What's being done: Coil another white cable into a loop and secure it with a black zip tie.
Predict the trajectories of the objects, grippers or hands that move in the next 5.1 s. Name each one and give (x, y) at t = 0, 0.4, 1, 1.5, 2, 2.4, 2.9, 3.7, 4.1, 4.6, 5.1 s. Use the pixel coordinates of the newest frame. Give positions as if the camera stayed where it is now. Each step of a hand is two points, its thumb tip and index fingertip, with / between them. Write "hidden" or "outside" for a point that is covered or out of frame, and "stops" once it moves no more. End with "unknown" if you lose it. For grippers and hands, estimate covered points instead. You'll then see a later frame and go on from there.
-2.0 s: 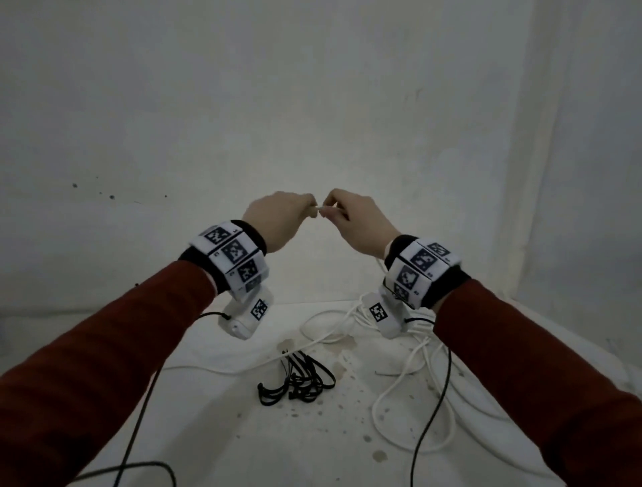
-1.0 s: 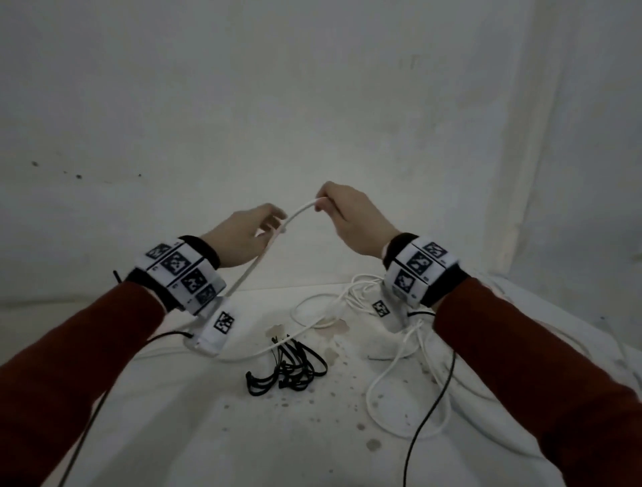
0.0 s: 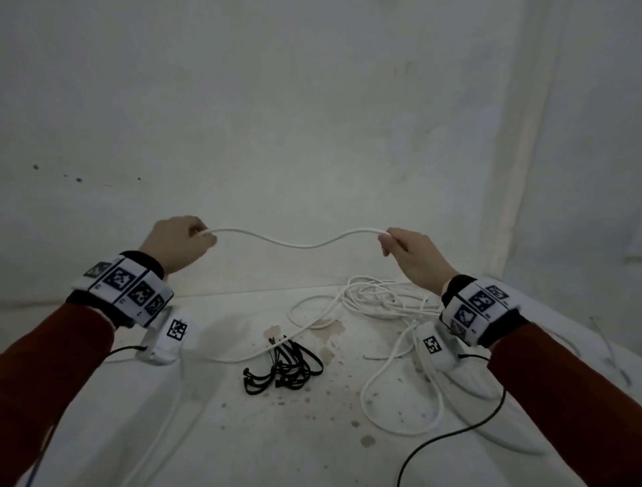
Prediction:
white cable: (299, 245) (311, 208) (335, 235) (308, 238) (297, 233) (388, 180) (336, 213) (284, 235) (288, 246) (302, 252) (388, 182)
left hand: (215, 233)/(208, 239) (246, 237)/(252, 236) (251, 269)/(252, 266) (254, 264)/(264, 263) (265, 205)/(289, 192) (244, 233)/(256, 231) (249, 241)/(275, 240) (272, 217)/(273, 237) (284, 208)/(275, 233) (292, 210)/(284, 226) (268, 230)/(269, 229)
right hand: (383, 233)/(389, 256) (361, 190)/(335, 205) (395, 169)/(390, 164) (304, 245)/(305, 250) (320, 199)/(315, 236) (430, 170)/(418, 168) (322, 217)/(321, 229) (306, 190)/(304, 243) (304, 209)/(308, 241) (320, 210)/(343, 244) (428, 172)/(417, 171)

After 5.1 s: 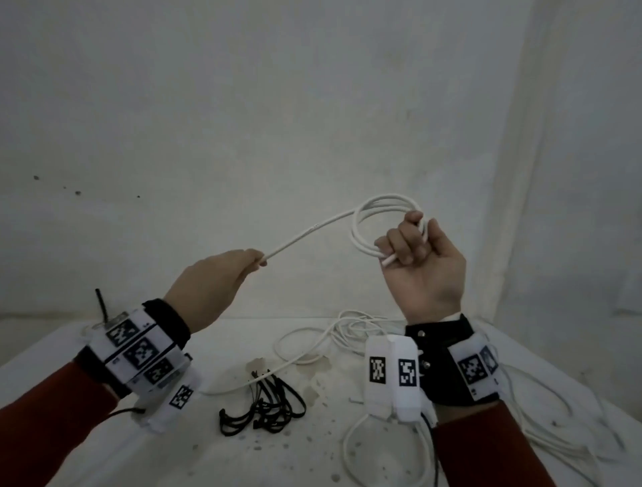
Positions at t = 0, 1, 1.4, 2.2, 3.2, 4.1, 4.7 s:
white cable: (384, 225) (316, 270) (363, 239) (321, 263) (295, 300) (415, 211) (351, 249)
left hand: (261, 262)/(262, 260) (268, 240)/(292, 225) (265, 246)/(285, 219) (282, 269)/(285, 264) (307, 241)/(281, 276) (269, 289)/(286, 275) (306, 265)/(307, 261)
right hand: (423, 219)/(413, 219) (339, 231)/(329, 288) (406, 219)/(393, 246) (307, 276)/(310, 294) (318, 245)/(319, 295) (457, 195)/(449, 206) (328, 260)/(341, 276)

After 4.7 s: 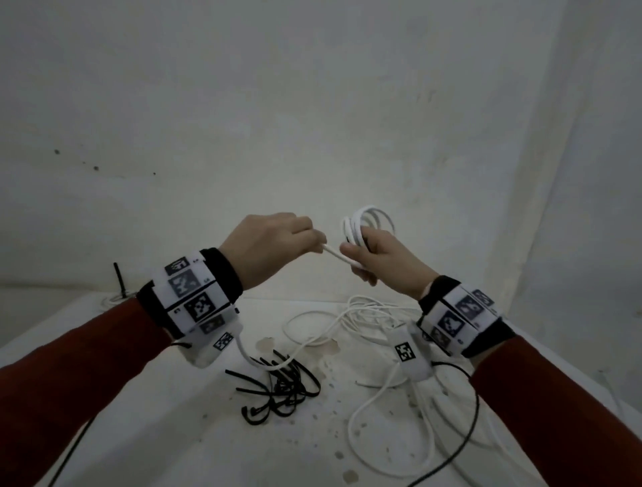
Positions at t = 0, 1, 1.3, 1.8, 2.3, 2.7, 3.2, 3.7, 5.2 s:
white cable: (364, 231) (387, 244) (418, 235) (516, 174) (460, 215) (431, 266) (420, 268) (415, 282) (423, 241)
left hand: (318, 246)/(319, 242) (377, 218)/(380, 217) (383, 215)/(372, 216) (341, 242)/(352, 245) (402, 262)/(404, 256) (411, 247)/(411, 234) (407, 244)/(414, 244) (416, 245)/(406, 258) (406, 268)/(398, 266)
right hand: (341, 242)/(353, 258) (396, 219)/(396, 252) (443, 184)/(452, 222) (580, 162)/(570, 170) (417, 228)/(423, 233) (427, 256)/(443, 291) (430, 234)/(442, 270) (435, 241)/(433, 269) (406, 253)/(416, 274)

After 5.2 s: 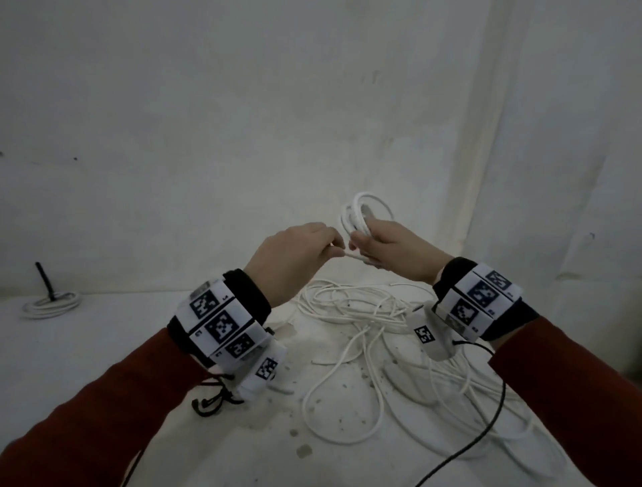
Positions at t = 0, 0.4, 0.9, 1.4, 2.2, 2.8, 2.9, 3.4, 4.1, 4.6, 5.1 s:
white cable: (363, 219) (310, 266) (247, 240) (217, 255) (172, 214) (195, 248) (194, 248) (225, 268) (217, 299) (215, 320) (222, 325)
left hand: (346, 246)/(341, 245) (291, 218)/(302, 211) (195, 200)/(236, 202) (200, 215)/(212, 235) (121, 193)/(151, 216) (149, 215)/(170, 238) (152, 217)/(169, 240) (203, 270)/(206, 283) (185, 274)/(206, 291) (188, 272)/(200, 311) (218, 279)/(226, 282)
right hand: (348, 232)/(359, 252) (328, 229)/(334, 273) (296, 194)/(270, 239) (264, 211)/(229, 239) (228, 276)/(240, 269) (221, 275)/(210, 254) (220, 277)/(209, 253) (247, 265)/(249, 255) (237, 276)/(230, 268) (250, 261)/(223, 269) (247, 269)/(232, 281)

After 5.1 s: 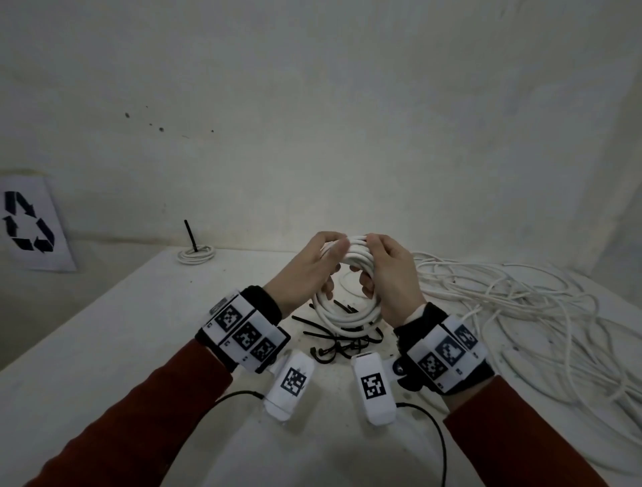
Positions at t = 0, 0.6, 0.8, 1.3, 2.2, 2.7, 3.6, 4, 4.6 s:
white cable: (347, 284) (335, 302) (310, 311) (306, 298) (334, 285) (339, 297) (338, 298) (336, 298) (334, 293)
black zip tie: hidden hidden hidden (363, 323) (337, 252) (341, 256) stops
left hand: (349, 239)/(350, 244) (328, 263)/(334, 261) (306, 276)/(308, 274) (299, 265)/(300, 263) (326, 250)/(329, 244) (344, 266)/(342, 262) (341, 269)/(345, 257) (340, 266)/(341, 258) (339, 266)/(340, 253)
right hand: (371, 233)/(356, 243) (357, 261)/(344, 266) (366, 295)/(362, 294) (372, 337)/(375, 330) (335, 256)/(340, 250) (345, 246)/(344, 250) (347, 253)/(348, 248) (353, 255)/(350, 250) (355, 240)/(342, 252)

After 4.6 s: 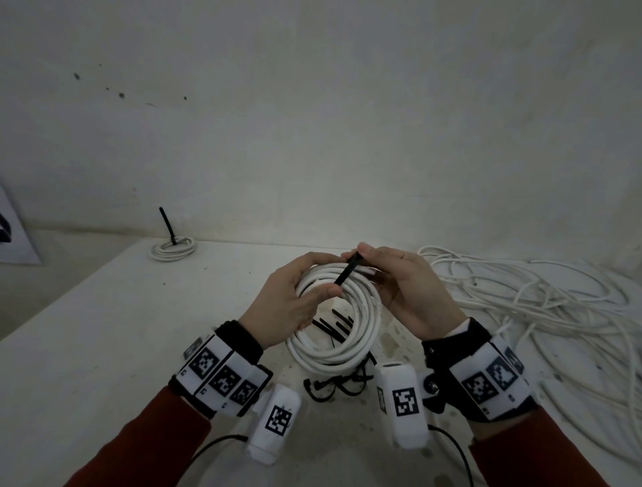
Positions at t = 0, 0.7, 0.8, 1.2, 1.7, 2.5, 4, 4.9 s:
white cable: (334, 319) (325, 325) (322, 322) (320, 322) (319, 320) (307, 304) (309, 307) (304, 277)
black zip tie: (348, 269) (349, 280) (346, 278) (347, 281) (351, 289) (343, 285) (332, 275) (323, 273)
left hand: (340, 283)/(342, 263) (342, 298)/(332, 289) (340, 294)/(330, 287) (338, 294)/(327, 286) (346, 311)/(332, 286) (327, 301)/(318, 279) (328, 291)/(307, 285) (312, 279)/(307, 261)
right hand: (363, 248)/(345, 260) (360, 256)/(348, 269) (358, 255)/(341, 268) (358, 261)/(353, 259) (354, 266)/(343, 265) (348, 269)/(356, 294) (339, 281)/(342, 288) (330, 291)/(309, 287)

